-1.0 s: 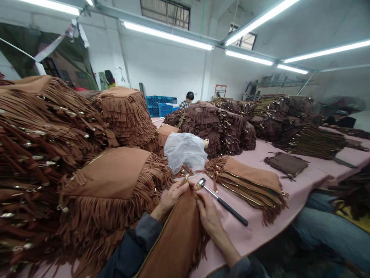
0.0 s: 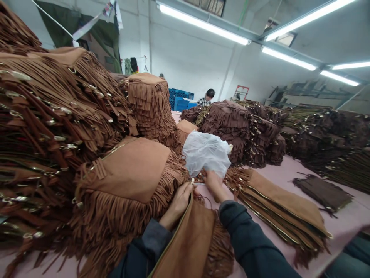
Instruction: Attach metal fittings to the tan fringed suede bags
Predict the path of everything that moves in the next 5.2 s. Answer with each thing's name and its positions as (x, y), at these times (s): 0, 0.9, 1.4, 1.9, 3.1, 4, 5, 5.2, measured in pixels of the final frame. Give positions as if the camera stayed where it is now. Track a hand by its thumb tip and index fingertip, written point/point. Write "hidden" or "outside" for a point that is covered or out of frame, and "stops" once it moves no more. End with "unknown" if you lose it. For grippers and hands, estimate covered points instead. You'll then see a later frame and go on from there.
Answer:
tan fringed suede bag: (191, 239) (190, 256) (189, 255) (195, 257) (192, 262) (195, 265) outside outside
suede zipper pull with gold tips: hidden (211, 192) (212, 191) (216, 192) (206, 202) (208, 203) (227, 193) (224, 197)
left hand: (193, 184)/(198, 188) (206, 196)/(205, 192) (204, 193)/(204, 194) (203, 195)/(206, 197) (206, 208)/(213, 206) (204, 204)/(208, 201) (230, 202)/(231, 195) (215, 206)/(219, 203)
right hand: (205, 178)/(205, 177) (207, 188)/(206, 197) (208, 188)/(205, 197) (210, 189)/(206, 189) (210, 201)/(205, 195) (210, 196)/(210, 195) unknown

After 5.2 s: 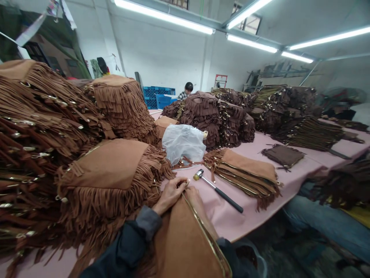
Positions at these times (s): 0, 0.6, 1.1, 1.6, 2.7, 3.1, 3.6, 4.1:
tan fringed suede bag: (185, 239) (187, 246) (185, 243) (186, 243) (187, 249) (186, 243) (184, 236) (210, 214)
black-handled mallet: (218, 191) (218, 191) (218, 191) (217, 190) (213, 200) (221, 199) stops
suede zipper pull with gold tips: (188, 172) (190, 181) (191, 188) (189, 189) (189, 189) (189, 189) (187, 188) (197, 171)
left hand: (187, 182)/(191, 179) (189, 188)/(190, 189) (189, 188)/(191, 188) (189, 190)/(189, 190) (188, 191)/(188, 191) (187, 191)/(189, 189) (187, 191)/(189, 188) (169, 173)/(171, 171)

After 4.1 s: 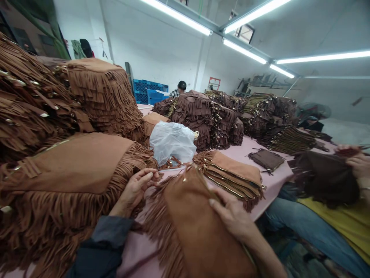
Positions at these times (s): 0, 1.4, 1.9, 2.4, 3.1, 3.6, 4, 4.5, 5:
tan fringed suede bag: (197, 224) (234, 171) stops
tan fringed suede bag: (78, 166) (79, 167) (77, 168) (172, 211) (178, 216) (200, 198) (180, 236) (166, 240) (160, 242)
right hand: (213, 201)/(206, 194) (100, 185)/(96, 177) (94, 188)/(96, 169) (193, 216)/(189, 208) (200, 215)/(195, 206) (226, 180)/(219, 173) unknown

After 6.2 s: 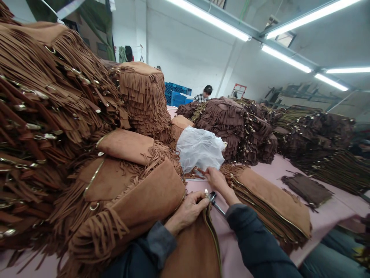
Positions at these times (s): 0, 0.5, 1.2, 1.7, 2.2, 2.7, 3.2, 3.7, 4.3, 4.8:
tan fringed suede bag: (195, 249) (195, 264) (193, 270) (195, 270) (195, 272) (194, 274) (193, 275) (192, 277) (192, 277) outside
suede zipper pull with gold tips: (201, 171) (224, 192) (221, 200) (223, 204) (230, 204) (230, 202) (231, 201) (228, 201) (227, 202) (209, 222)
left hand: (210, 200)/(208, 207) (212, 201)/(209, 208) (213, 202)/(212, 209) (214, 203)/(210, 209) (215, 204)/(214, 211) (214, 207)/(214, 214) (213, 208)/(211, 216) (212, 208)/(211, 216) (211, 207)/(211, 215) (216, 211)/(215, 218)
right hand: (207, 175)/(206, 175) (223, 196)/(221, 193) (217, 205)/(213, 199) (217, 206)/(214, 202) (228, 200)/(222, 204) (223, 199)/(219, 201) (224, 198)/(219, 198) (222, 199)/(217, 199) (222, 200)/(216, 199) (216, 216)/(208, 207)

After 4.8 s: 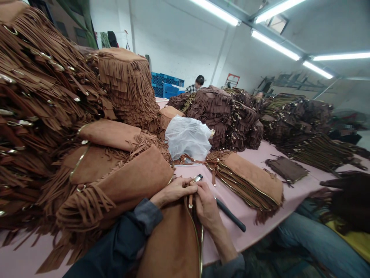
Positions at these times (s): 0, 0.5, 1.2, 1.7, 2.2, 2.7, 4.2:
tan fringed suede bag: (172, 241) (176, 243) (175, 240) (177, 239) (177, 240) (177, 241) (180, 224)
suede zipper pull with gold tips: (191, 198) (197, 185) (191, 179) hidden hidden hidden (198, 176)
left hand: (198, 188)/(197, 195) (200, 195)/(200, 195) (196, 184)/(194, 186) (201, 186)/(195, 188) (195, 184)/(190, 188) (194, 185)/(189, 189) (196, 178)/(193, 179)
right hand: (197, 192)/(190, 185) (197, 181)/(196, 185) (205, 190)/(207, 190) (211, 190)/(209, 193) (210, 192)/(208, 190) (208, 191)/(205, 188) (200, 219)/(194, 204)

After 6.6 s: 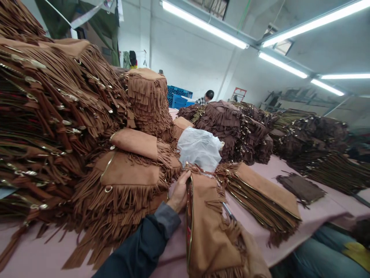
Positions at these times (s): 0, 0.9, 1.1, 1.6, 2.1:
tan fringed suede bag: (209, 224) (181, 234) (192, 236) (188, 239) (171, 225)
left hand: (192, 172)/(196, 171) (201, 177)/(205, 174) (206, 179)/(207, 178) (202, 180)/(205, 177) (205, 189)/(204, 191)
right hand: (240, 247)/(239, 225) (190, 228)/(186, 213) (211, 213)/(203, 203) (209, 193)/(196, 188) (198, 244)/(191, 247)

